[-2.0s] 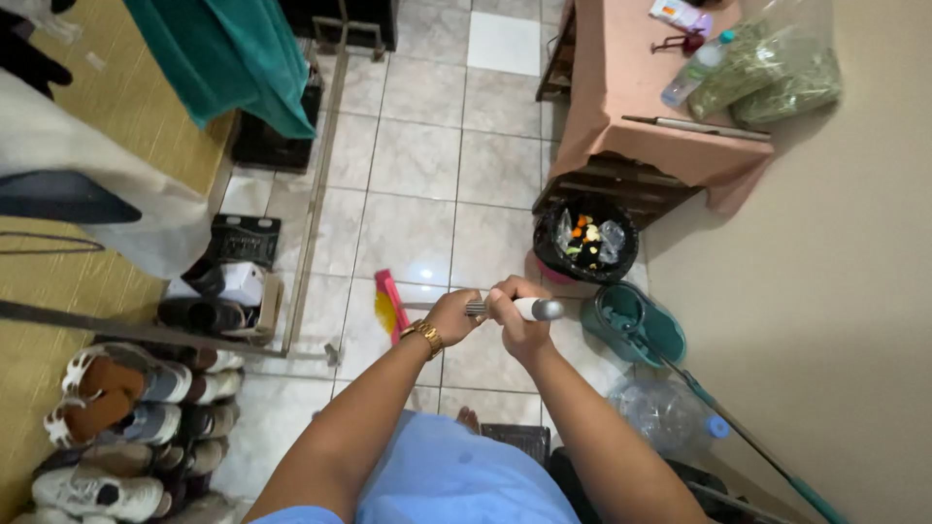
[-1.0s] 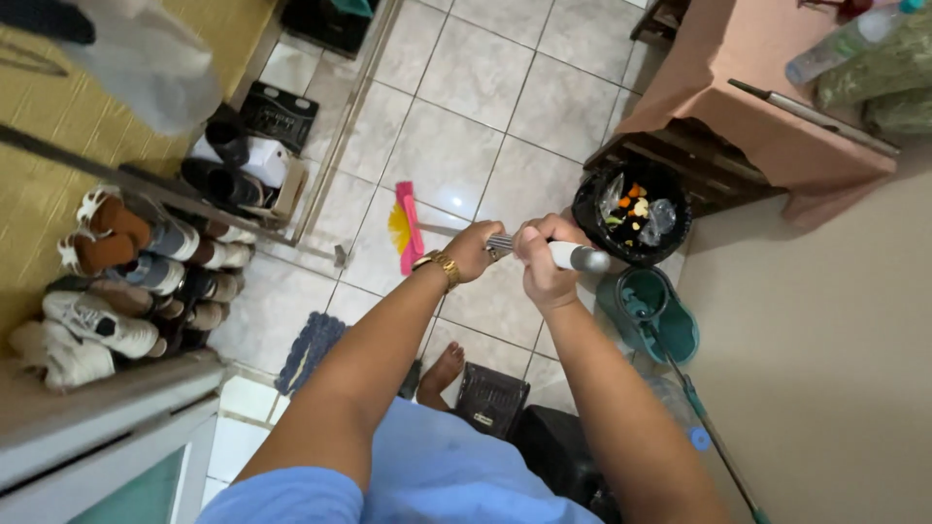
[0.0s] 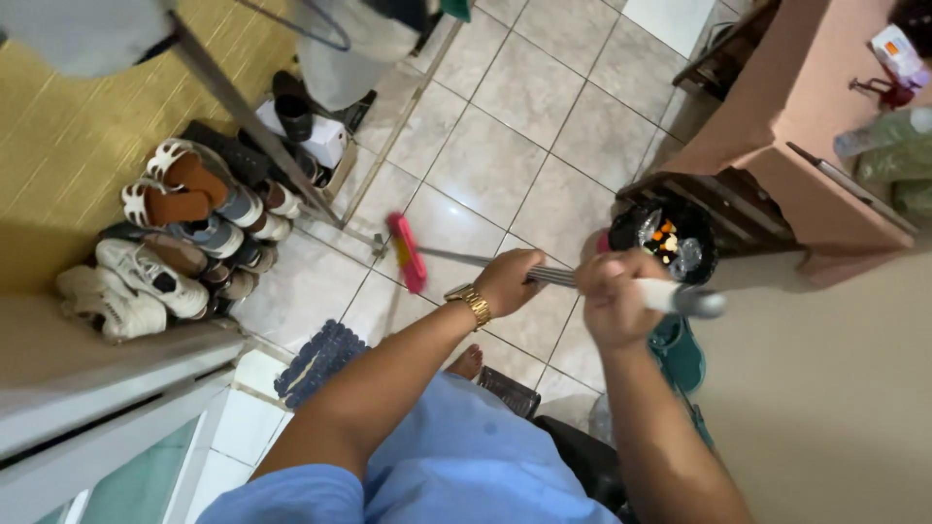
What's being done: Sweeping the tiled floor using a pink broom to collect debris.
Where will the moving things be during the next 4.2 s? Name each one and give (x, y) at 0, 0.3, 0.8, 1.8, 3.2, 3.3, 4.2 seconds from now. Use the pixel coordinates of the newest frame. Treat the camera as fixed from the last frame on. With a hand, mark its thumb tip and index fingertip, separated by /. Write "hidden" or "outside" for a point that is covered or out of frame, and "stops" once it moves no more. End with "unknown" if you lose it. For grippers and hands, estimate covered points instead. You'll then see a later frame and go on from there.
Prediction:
pink broom with grey handle: (478, 261) (401, 250) (289, 239) (260, 267) (228, 312) (225, 299) (257, 315)
left hand: (547, 282)/(537, 273) (473, 275)/(468, 262) (389, 250)/(381, 238) (378, 272)/(373, 256) (339, 318)/(335, 309) (338, 308)/(333, 300) (336, 356)/(343, 344)
right hand: (616, 267)/(616, 284) (493, 272)/(501, 288) (351, 232)/(372, 246) (372, 251)/(382, 269) (320, 324)/(336, 333) (326, 312)/(342, 321) (320, 439)/(253, 329)

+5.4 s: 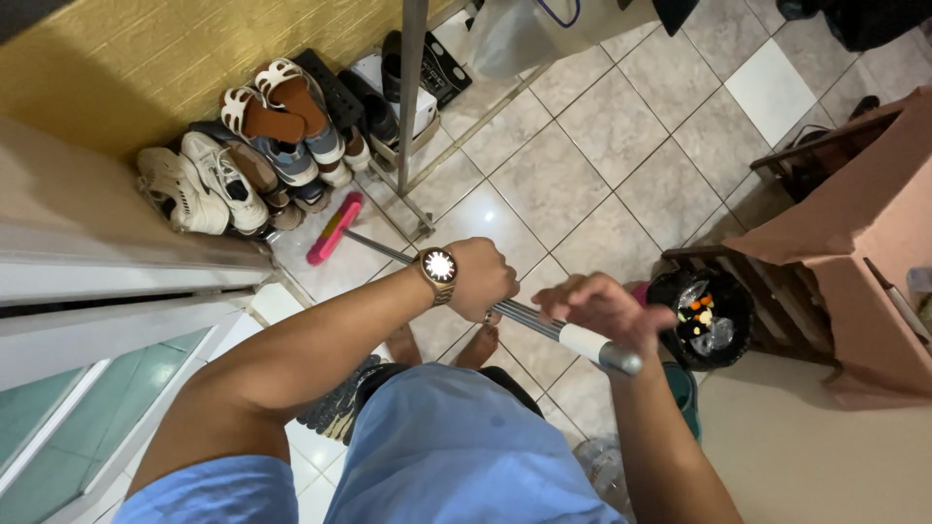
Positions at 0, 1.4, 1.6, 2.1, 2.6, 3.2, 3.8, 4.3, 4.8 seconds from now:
pink broom with grey handle: (408, 261) (443, 269) (440, 269) (441, 271) (436, 272) (433, 273) (428, 272) (437, 268) (421, 260)
left hand: (491, 319)/(491, 295) (514, 332)/(512, 309) (513, 332)/(511, 309) (514, 335)/(513, 313) (511, 336)/(510, 312) (510, 338)/(508, 311) (506, 332)/(503, 309) (512, 332)/(508, 308) (500, 323)/(495, 300)
right hand: (664, 310)/(572, 303) (595, 357)/(606, 377) (589, 358)/(603, 377) (592, 360)/(606, 380) (588, 359)/(603, 379) (583, 357)/(598, 377) (577, 356)/(594, 373) (585, 355)/(599, 374) (565, 347)/(579, 363)

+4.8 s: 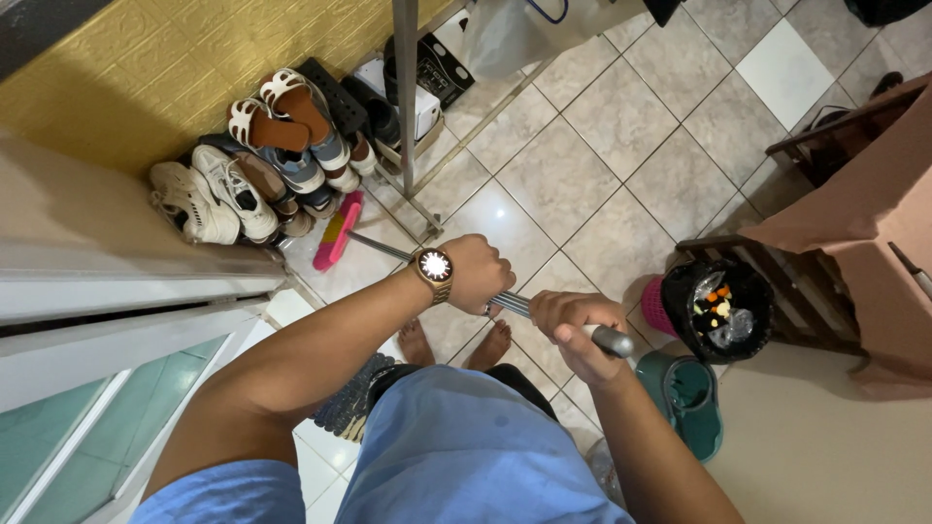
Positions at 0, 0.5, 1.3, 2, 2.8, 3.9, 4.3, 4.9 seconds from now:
pink broom with grey handle: (405, 256) (373, 244) (387, 246) (398, 260) (393, 266) (420, 294) (411, 299) (391, 299)
left hand: (494, 309)/(487, 286) (469, 293)/(462, 270) (481, 295)/(474, 271) (487, 306)/(483, 280) (463, 289)/(466, 282) (522, 322)/(516, 310) (490, 325)/(486, 314) (460, 320)/(458, 314)
right hand: (559, 334)/(576, 347) (528, 312)/(547, 327) (548, 313)/(564, 328) (564, 327)/(578, 340) (547, 325)/(561, 344) (655, 397)/(680, 406) (566, 371)/(588, 385) (541, 359)/(567, 369)

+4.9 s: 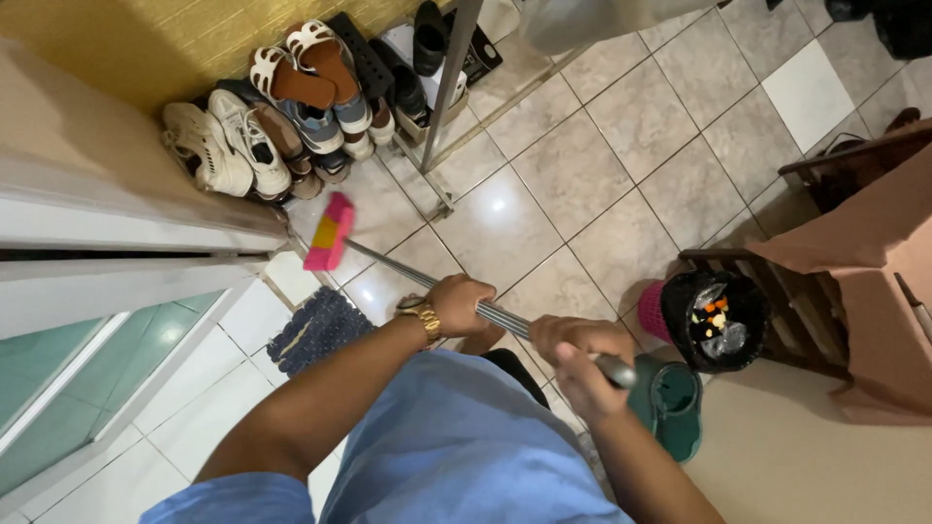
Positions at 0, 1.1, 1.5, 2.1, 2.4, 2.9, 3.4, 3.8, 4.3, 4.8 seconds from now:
pink broom with grey handle: (421, 278) (435, 265) (461, 276) (467, 314) (464, 314) (469, 323) (472, 307) (471, 288) (412, 270) (423, 268)
left hand: (484, 317)/(483, 311) (482, 298)/(480, 288) (518, 315)/(505, 304) (510, 327)/(507, 323) (509, 321)/(503, 316) (515, 333)/(509, 327) (515, 322)/(511, 317) (525, 315)/(518, 306) (457, 289)/(455, 283) (479, 297)/(478, 288)
right hand: (566, 357)/(591, 375) (586, 316)/(593, 343) (664, 348)/(671, 374) (597, 351)/(619, 365) (587, 344)/(614, 353) (591, 345)/(614, 359) (607, 356)/(629, 363) (619, 354)/(644, 367) (521, 319)/(542, 334) (574, 327)/(601, 342)

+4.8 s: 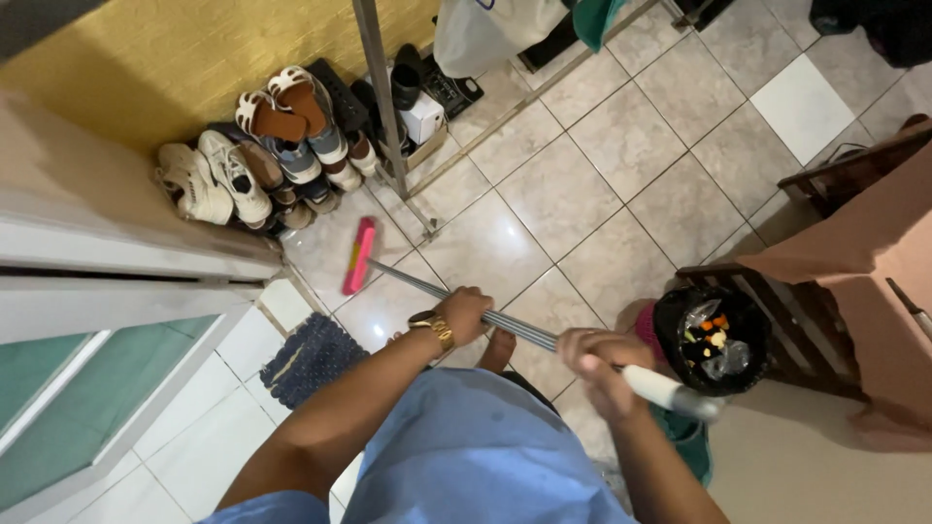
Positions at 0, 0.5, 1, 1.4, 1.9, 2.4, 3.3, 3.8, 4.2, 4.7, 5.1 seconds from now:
pink broom with grey handle: (437, 293) (468, 311) (394, 302) (429, 309) (416, 298) (413, 300) (390, 299) (433, 325) (387, 293) (437, 297) (423, 302)
left hand: (486, 325)/(486, 316) (518, 349)/(514, 340) (438, 322)/(436, 316) (482, 341)/(482, 332) (453, 321)/(453, 314) (461, 326)/(457, 316) (430, 331)/(427, 320) (486, 355)/(489, 344) (433, 319)/(433, 310) (495, 334)/(487, 324) (466, 335)/(465, 328)
right hand: (584, 362)/(609, 379) (612, 378)/(635, 396) (508, 347)/(527, 360) (575, 373)/(600, 387) (511, 351)/(538, 367) (543, 362)/(571, 377) (510, 365)/(534, 381) (596, 399)/(623, 412) (499, 361)/(525, 376) (600, 384)/(630, 396) (531, 377)/(556, 393)

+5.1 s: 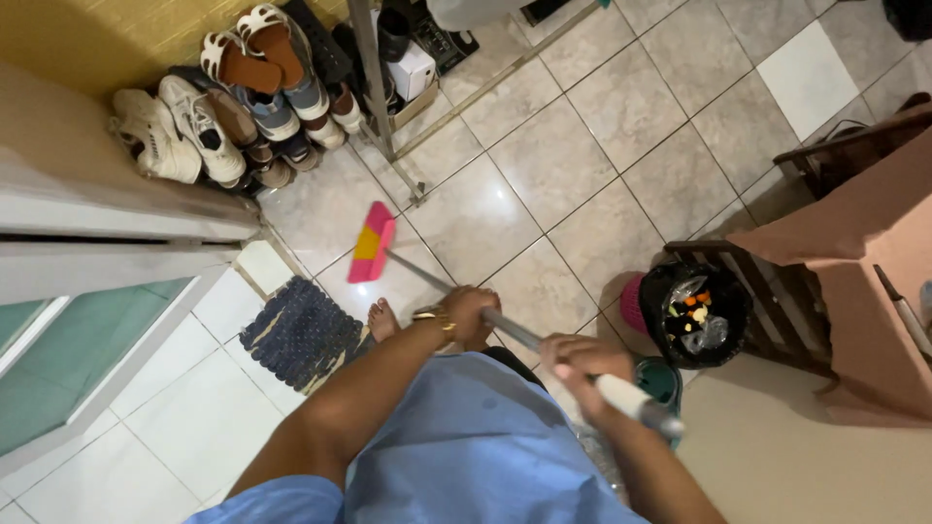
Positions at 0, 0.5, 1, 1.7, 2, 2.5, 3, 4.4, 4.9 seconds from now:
pink broom with grey handle: (444, 288) (409, 271) (427, 278) (475, 296) (444, 298) (469, 309) (409, 311) (447, 320) (440, 315)
left hand: (484, 325)/(482, 318) (457, 306)/(456, 296) (484, 315)/(482, 304) (522, 335)/(520, 323) (494, 337)/(491, 324) (519, 349)/(516, 336) (461, 338)/(462, 328) (518, 355)/(509, 345) (494, 345)/(491, 333)
right hand: (555, 368)/(580, 387) (545, 365)/(572, 376) (577, 369)/(601, 385) (601, 380)/(633, 394) (621, 395)/(640, 409) (601, 400)/(633, 413) (517, 390)/(551, 390) (623, 405)/(650, 418) (545, 388)/(578, 399)

